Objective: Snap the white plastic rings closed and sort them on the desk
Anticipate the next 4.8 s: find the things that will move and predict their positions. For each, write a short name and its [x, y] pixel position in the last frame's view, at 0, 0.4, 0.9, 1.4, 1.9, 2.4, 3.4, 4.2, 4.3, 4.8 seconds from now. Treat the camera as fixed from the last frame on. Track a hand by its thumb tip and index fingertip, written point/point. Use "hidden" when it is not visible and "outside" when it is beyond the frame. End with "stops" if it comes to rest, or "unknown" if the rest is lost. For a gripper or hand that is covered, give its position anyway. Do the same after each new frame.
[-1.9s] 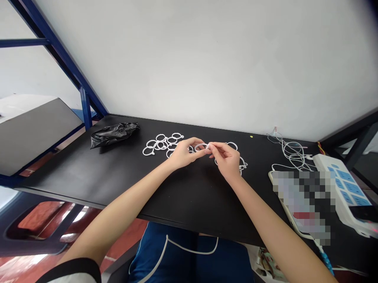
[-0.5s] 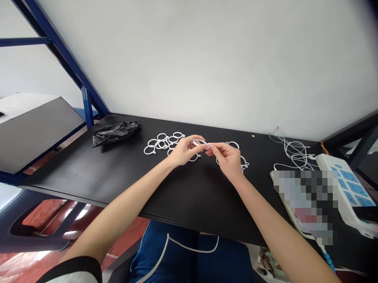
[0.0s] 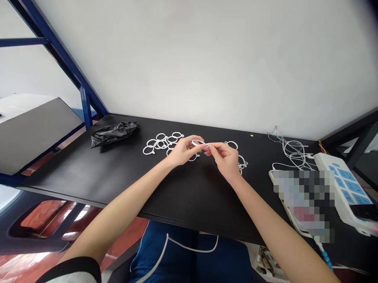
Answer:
white plastic ring: [198, 144] [198, 143] [196, 152] [195, 153] [197, 159] stops
white plastic ring: hidden hidden hidden [220, 153] [221, 147] [224, 142] [212, 145] [230, 140] [228, 139] [207, 148]
white plastic ring: hidden hidden hidden [216, 156] [213, 151] [222, 151] [209, 154] [215, 168] stops
left hand: [206, 145]/[205, 143] [206, 150]/[203, 141] [202, 156]/[201, 149] [200, 156]/[200, 151] [201, 158]/[200, 151] [203, 158]/[200, 148] [208, 155]/[207, 157] [214, 172]/[218, 163] [214, 170]/[217, 162] [209, 156]/[210, 141]
right hand: [210, 146]/[207, 146] [212, 145]/[209, 144] [222, 152]/[215, 147] [222, 151]/[214, 147] [226, 143]/[221, 142] [230, 139]/[226, 137] [216, 145]/[211, 140] [226, 141]/[232, 127] [224, 142]/[229, 128] [206, 151]/[202, 146]

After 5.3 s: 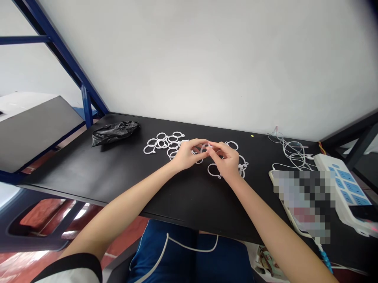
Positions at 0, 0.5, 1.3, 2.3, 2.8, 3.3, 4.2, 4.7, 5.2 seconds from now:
white plastic ring: [205, 149] [200, 144] [198, 144] [198, 143] [190, 146] [191, 147] [191, 147] hidden hidden
white plastic ring: [233, 146] [233, 146] [233, 146] [233, 146] [231, 146] [227, 148] [223, 144] [209, 151] [205, 149]
left hand: [210, 153]/[211, 144] [209, 148]/[206, 140] [206, 152]/[203, 136] [206, 149]/[203, 137] [197, 145]/[195, 140] [197, 148]/[194, 145] [197, 146]/[197, 141] [210, 159]/[209, 148] [209, 154]/[209, 144]
right hand: [208, 149]/[206, 145] [211, 147]/[208, 144] [209, 150]/[206, 147] [210, 148]/[207, 147] [225, 145]/[223, 145] [227, 151]/[221, 146] [220, 144]/[217, 141] [208, 149]/[212, 146] [210, 146]/[213, 143]

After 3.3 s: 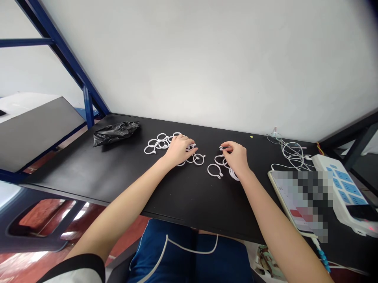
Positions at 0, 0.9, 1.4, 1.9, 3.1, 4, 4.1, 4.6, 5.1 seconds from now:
white plastic ring: [227, 149] [222, 145] [209, 152] [204, 150] [202, 144] stops
left hand: [197, 148]/[194, 145] [197, 146]/[197, 141] [210, 159]/[209, 148] [209, 154]/[209, 145] [205, 150]/[206, 137] stops
right hand: [227, 151]/[221, 147] [219, 145]/[216, 141] [207, 149]/[211, 146] [210, 146]/[213, 144] [211, 147]/[210, 147] stops

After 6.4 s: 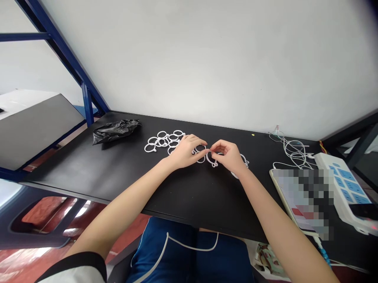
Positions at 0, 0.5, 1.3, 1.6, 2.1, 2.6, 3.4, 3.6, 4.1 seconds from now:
white plastic ring: [211, 158] [206, 151] [206, 142] [205, 143] [203, 141] stops
left hand: [208, 152]/[208, 147] [207, 148]/[206, 149] [208, 146]/[206, 137] [209, 149]/[207, 141] stops
right hand: [212, 155]/[212, 152] [209, 148]/[215, 147] [213, 145]/[213, 145] [212, 144]/[213, 143] [213, 144]/[211, 140] [213, 145]/[211, 144] stops

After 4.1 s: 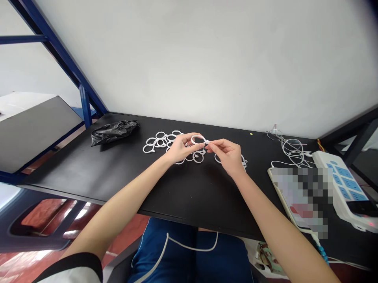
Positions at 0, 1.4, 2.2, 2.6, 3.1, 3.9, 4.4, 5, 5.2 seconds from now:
white plastic ring: [198, 141] [198, 145] [199, 149] [199, 149] [199, 149] hidden hidden hidden hidden
white plastic ring: hidden hidden hidden [221, 144] [210, 145] [204, 148] [204, 146] [199, 142] [200, 142]
left hand: [205, 145]/[204, 141] [205, 150]/[200, 143] [202, 153]/[199, 144] [206, 152]/[204, 143] [213, 156]/[210, 141] [208, 154]/[211, 140] [210, 153]/[208, 143] [204, 149]/[204, 140] [205, 148]/[204, 140]
right hand: [209, 144]/[209, 144] [216, 142]/[215, 145] [218, 149]/[215, 145] [224, 136]/[229, 134] [214, 143]/[219, 139] [208, 146]/[209, 143] [210, 142]/[211, 142] [211, 143]/[209, 144] [211, 143]/[209, 145]

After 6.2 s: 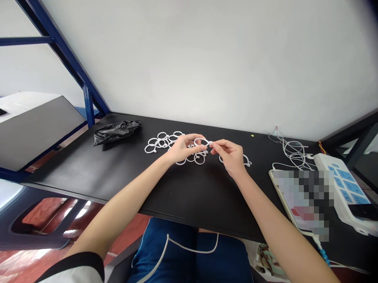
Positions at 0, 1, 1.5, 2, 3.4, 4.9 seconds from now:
white plastic ring: [224, 159] [224, 159] [224, 159] [225, 159] [209, 158] [204, 143]
left hand: [207, 148]/[208, 141] [207, 148]/[206, 141] [204, 152]/[201, 144] [202, 149]/[199, 144] [210, 162]/[209, 151] [207, 150]/[204, 138]
right hand: [213, 144]/[211, 146] [213, 143]/[212, 145] [226, 143]/[227, 146] [224, 155]/[221, 149] [210, 149]/[208, 149] [210, 148]/[212, 145]

